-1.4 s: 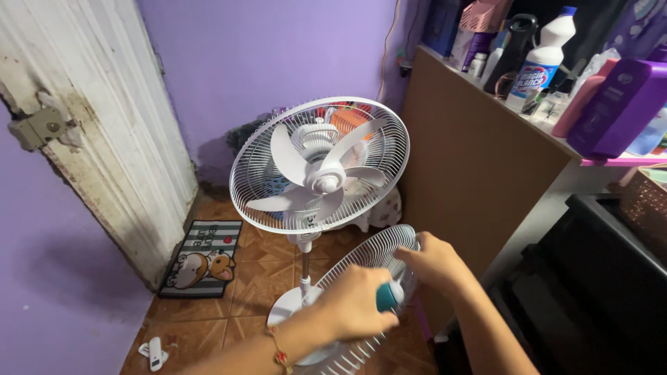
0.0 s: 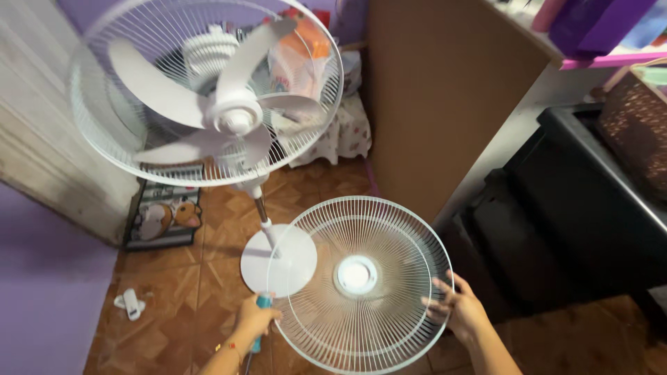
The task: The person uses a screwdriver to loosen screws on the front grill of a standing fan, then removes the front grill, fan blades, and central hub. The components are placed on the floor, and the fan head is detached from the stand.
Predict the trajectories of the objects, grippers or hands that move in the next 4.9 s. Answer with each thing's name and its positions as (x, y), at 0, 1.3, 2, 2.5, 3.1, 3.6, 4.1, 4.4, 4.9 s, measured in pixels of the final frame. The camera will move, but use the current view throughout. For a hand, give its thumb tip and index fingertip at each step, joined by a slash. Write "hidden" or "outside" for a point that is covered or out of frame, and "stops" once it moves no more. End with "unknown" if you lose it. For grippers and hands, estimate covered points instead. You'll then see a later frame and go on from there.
round white front fan grille: (357, 279) (351, 303) (352, 310) (353, 309) (355, 295) stops
teal-handled screwdriver: (258, 328) (291, 333) (302, 330) (304, 326) (302, 328) (278, 316) (234, 325) (160, 372) (160, 355)
left hand: (278, 316)/(273, 298) (304, 324)/(299, 321) (312, 328)/(305, 323) (314, 327)/(309, 321) (315, 321)/(306, 318) (299, 291)/(289, 281) (255, 286)/(242, 266) (159, 310)/(166, 296) (133, 305)/(155, 292)
right hand: (445, 303)/(448, 276) (399, 324)/(404, 310) (397, 331)/(401, 322) (397, 332)/(402, 322) (385, 336)/(389, 326) (357, 295)/(357, 282) (276, 320)/(269, 289) outside/(185, 326) (158, 371)/(173, 312)

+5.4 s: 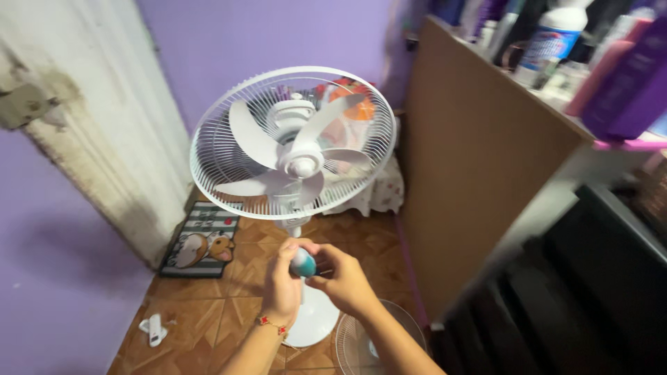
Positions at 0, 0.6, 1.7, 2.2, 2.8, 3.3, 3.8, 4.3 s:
teal-handled screwdriver: (304, 267) (289, 249) (254, 208) (336, 199) (552, 216) outside outside outside
left hand: (289, 247)/(308, 254) (298, 256)/(289, 244) (273, 219)/(276, 212) (324, 223)/(329, 202) (516, 203)/(515, 198) outside/(658, 176) outside/(664, 172) outside/(656, 166)
right hand: (307, 281)/(306, 254) (308, 247)/(295, 229) (302, 181)/(300, 176) (398, 184)/(393, 184) (599, 253)/(608, 243) outside outside outside

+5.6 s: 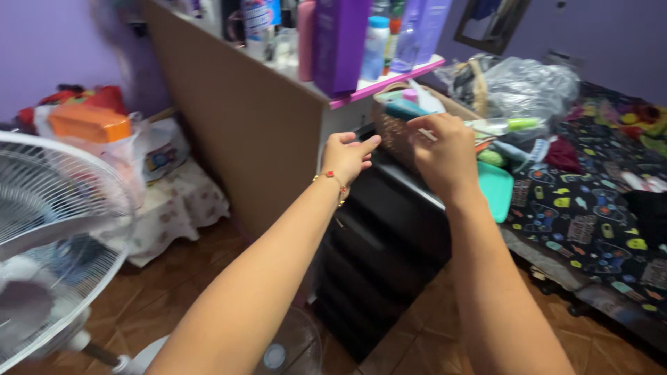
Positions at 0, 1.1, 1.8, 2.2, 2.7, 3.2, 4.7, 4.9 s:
white five-blade fan propeller: (16, 273) (16, 273) outside (0, 283) (23, 274) (35, 271) (24, 268) (17, 269)
white standing fan head with rear grille: (26, 250) (26, 250) (6, 253) (13, 252) (43, 247) (53, 244) (48, 242) (42, 244)
left hand: (377, 140)/(352, 135) outside/(7, 337) outside outside outside outside outside outside
right hand: (412, 136)/(411, 124) outside/(21, 323) outside outside outside outside outside outside

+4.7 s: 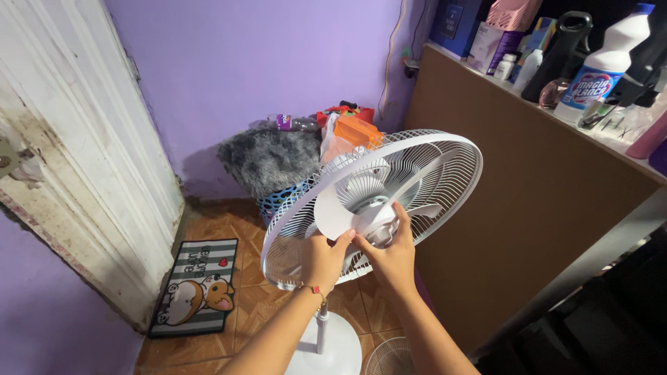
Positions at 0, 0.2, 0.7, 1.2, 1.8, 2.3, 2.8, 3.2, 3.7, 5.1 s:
left hand: (353, 231)/(347, 230) (354, 239)/(348, 234) (350, 248)/(338, 232) (384, 169)/(390, 117) (378, 153)/(379, 148) (378, 146)/(378, 146) (383, 145)/(381, 145) (376, 147)/(379, 146) (377, 147)/(379, 145) (360, 215)/(377, 188)
right hand: (355, 238)/(397, 203) (352, 237)/(396, 201) (353, 233)/(395, 203) (351, 239)/(394, 204) (350, 241)/(391, 205) (353, 246)/(388, 204) (356, 251)/(383, 205) (356, 244)/(393, 208) stops

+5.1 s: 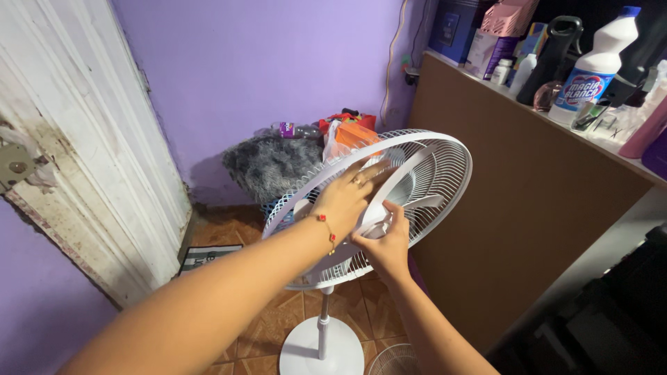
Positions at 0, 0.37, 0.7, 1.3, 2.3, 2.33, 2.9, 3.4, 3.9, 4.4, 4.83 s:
left hand: (354, 212)/(370, 186) (350, 221)/(394, 191) (352, 216)/(388, 195) (358, 213)/(389, 193) (363, 211)/(389, 195) (363, 211)/(389, 195) (365, 211)/(388, 197) (368, 215)/(386, 195) (371, 212)/(387, 197) (378, 210)/(389, 198) (366, 215)/(390, 197)

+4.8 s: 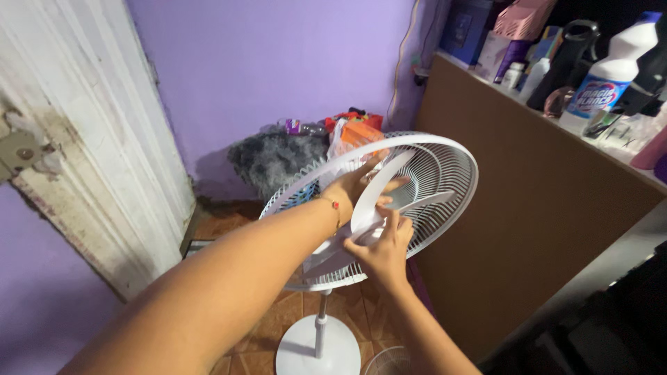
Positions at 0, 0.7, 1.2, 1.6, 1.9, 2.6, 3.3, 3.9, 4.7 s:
white five-blade fan propeller: (366, 226) (370, 227) (371, 224) (369, 225) (369, 227) (412, 272) (425, 285) (426, 285) (432, 306)
white standing fan head with rear grille: (364, 210) (367, 211) (366, 211) (364, 210) (364, 212) (355, 218) (332, 202) (343, 213) (343, 213)
left hand: (368, 216)/(394, 199) (363, 213)/(395, 192) (366, 216)/(390, 196) (360, 220)/(389, 197) (356, 232)/(384, 204) (365, 233)/(399, 200) (353, 206)/(382, 180) (398, 278)/(390, 262) (414, 315)/(396, 295)
right hand: (346, 243)/(383, 208) (349, 245)/(384, 202) (353, 242)/(386, 203) (352, 242)/(383, 207) (352, 245)/(383, 211) (387, 285)/(423, 250) (409, 300)/(443, 258) (426, 308)/(447, 262) (452, 350)/(461, 282)

